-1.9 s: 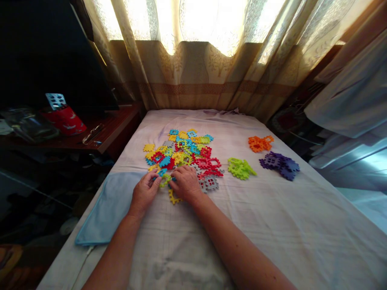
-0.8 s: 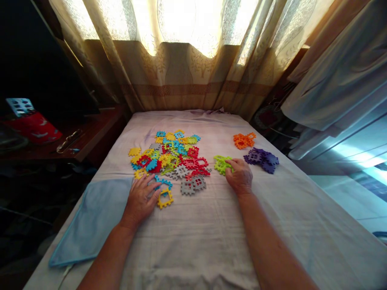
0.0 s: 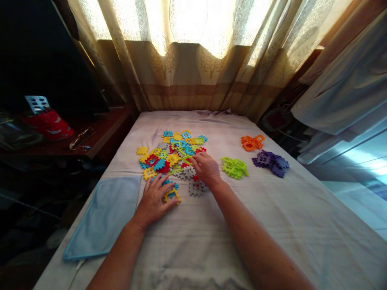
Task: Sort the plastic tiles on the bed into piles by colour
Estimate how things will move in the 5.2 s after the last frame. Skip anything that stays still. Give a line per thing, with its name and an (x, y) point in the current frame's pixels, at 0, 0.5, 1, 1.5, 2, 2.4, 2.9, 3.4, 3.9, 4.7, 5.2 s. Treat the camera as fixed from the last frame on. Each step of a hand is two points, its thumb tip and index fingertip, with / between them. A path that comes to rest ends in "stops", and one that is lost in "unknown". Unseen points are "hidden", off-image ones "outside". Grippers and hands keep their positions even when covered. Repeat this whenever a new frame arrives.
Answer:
lime green tile: (187, 164) (239, 167) hidden hidden hidden hidden hidden hidden hidden hidden hidden
lime green tile: (175, 170) (175, 170) (175, 170) (172, 172) (172, 173) (171, 175) (208, 162) (239, 167) hidden hidden hidden
left hand: (175, 200)/(174, 185) (173, 196)/(172, 185) (173, 196)/(172, 184) (168, 193)/(171, 183) (166, 191)/(169, 183) (166, 189)/(168, 181) (166, 189)/(168, 181) (166, 189)/(167, 181) (168, 187)/(169, 178) (175, 181)/(174, 173) (175, 182)/(176, 178)
right hand: (193, 159)/(190, 160) (245, 167)/(242, 169) (217, 166)/(214, 167) (174, 176)/(175, 169) (177, 178)/(174, 169) (172, 178)/(175, 173) (209, 165)/(212, 162) (244, 168)/(249, 170) (252, 168)/(251, 169) (221, 168)/(217, 164) (193, 165)/(191, 163)

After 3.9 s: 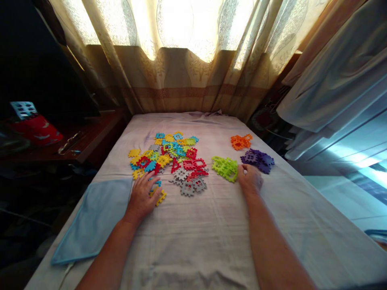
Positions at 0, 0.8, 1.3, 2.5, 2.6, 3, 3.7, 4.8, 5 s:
solid lime green tile: hidden hidden hidden (186, 147) (187, 144) (220, 147) (226, 159) hidden hidden
left hand: (159, 187)/(160, 179) (166, 181)/(165, 174) stops
right hand: (240, 166)/(239, 167) (210, 167)/(207, 163) (184, 165)/(183, 164) (189, 150)/(188, 151) (190, 147)/(189, 149) (223, 145)/(219, 145) (234, 159)/(229, 157) (193, 146)/(190, 141) (192, 146)/(191, 145)

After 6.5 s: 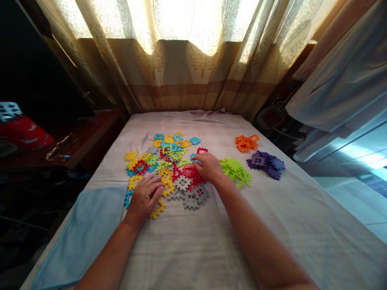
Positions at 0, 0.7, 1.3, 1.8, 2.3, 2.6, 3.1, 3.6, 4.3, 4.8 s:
lime green tile: (183, 164) (181, 161) (197, 157) (242, 172) hidden hidden hidden hidden hidden hidden
lime green lattice tile: hidden hidden (175, 156) (175, 156) (175, 156) (175, 156) (174, 157) (227, 161) hidden hidden
right hand: (194, 162)/(191, 161) (185, 162)/(183, 158) (202, 158)/(199, 154) (246, 170)/(245, 174) (246, 168)/(247, 173) (210, 163)/(210, 164) (178, 161)/(177, 160) (229, 164)/(230, 164) (205, 162)/(205, 163) (184, 157)/(184, 154)

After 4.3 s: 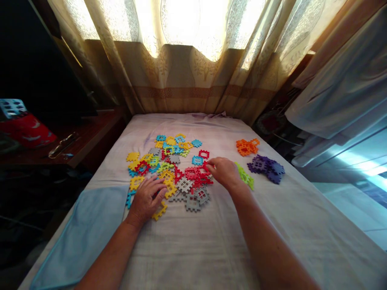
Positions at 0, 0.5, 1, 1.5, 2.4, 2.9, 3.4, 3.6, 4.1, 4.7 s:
lime green tile: (184, 153) (183, 155) (232, 159) hidden hidden hidden hidden hidden hidden hidden
lime green tile: hidden hidden (167, 167) (167, 167) (167, 167) (169, 163) (228, 163) (221, 164) hidden hidden
right hand: (207, 164)/(207, 165) (186, 158)/(186, 155) (231, 164)/(231, 162) (237, 179)/(238, 171) (182, 166)/(182, 162) (174, 166)/(174, 164) (231, 160)/(232, 159) (229, 161)/(231, 159) (194, 172)/(193, 174) (168, 156)/(169, 154)

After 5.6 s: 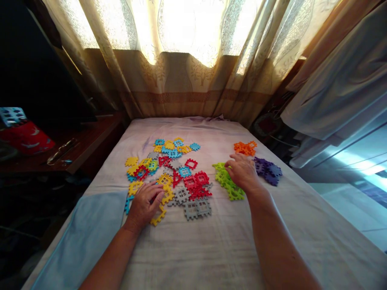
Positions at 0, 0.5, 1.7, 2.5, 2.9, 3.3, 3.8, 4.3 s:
lime green window tile: (153, 165) (153, 165) (153, 165) (153, 165) (154, 169) (151, 168) (160, 168) (233, 179)
right hand: (228, 167)/(225, 167) (217, 166)/(212, 165) (165, 166)/(166, 166) (163, 165)/(164, 166) (155, 173)/(157, 166) (151, 173)/(157, 170) (161, 164)/(163, 167) (235, 174)/(233, 183)

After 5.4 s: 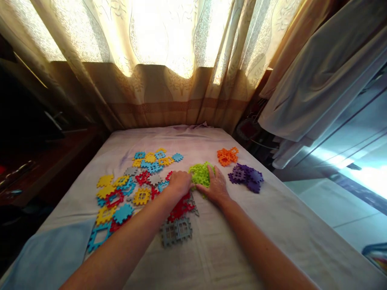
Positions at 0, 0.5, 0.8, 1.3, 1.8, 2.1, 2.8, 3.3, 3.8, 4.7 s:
pile of lime green tiles: (201, 174) (201, 167) (202, 164) (199, 157) (197, 151) stops
pile of orange tiles: (227, 156) (227, 156) (227, 156) (227, 156) (229, 156) (229, 153) (223, 150) stops
heap of mixed-colour tiles: (142, 196) (142, 196) (142, 196) (142, 196) (142, 196) (142, 196) (142, 196) (148, 191) (146, 198) (149, 190)
left hand: (194, 186)/(189, 181) (193, 166)/(191, 163) (186, 166)/(185, 161) (159, 195)/(161, 186) (157, 196)/(160, 188) (157, 196)/(160, 189) (157, 196)/(161, 190) (151, 192)/(156, 185) (132, 185)/(136, 177) (167, 228)/(169, 208)
right hand: (197, 184)/(208, 167) (195, 181)/(207, 162) (192, 190)/(198, 168) unknown

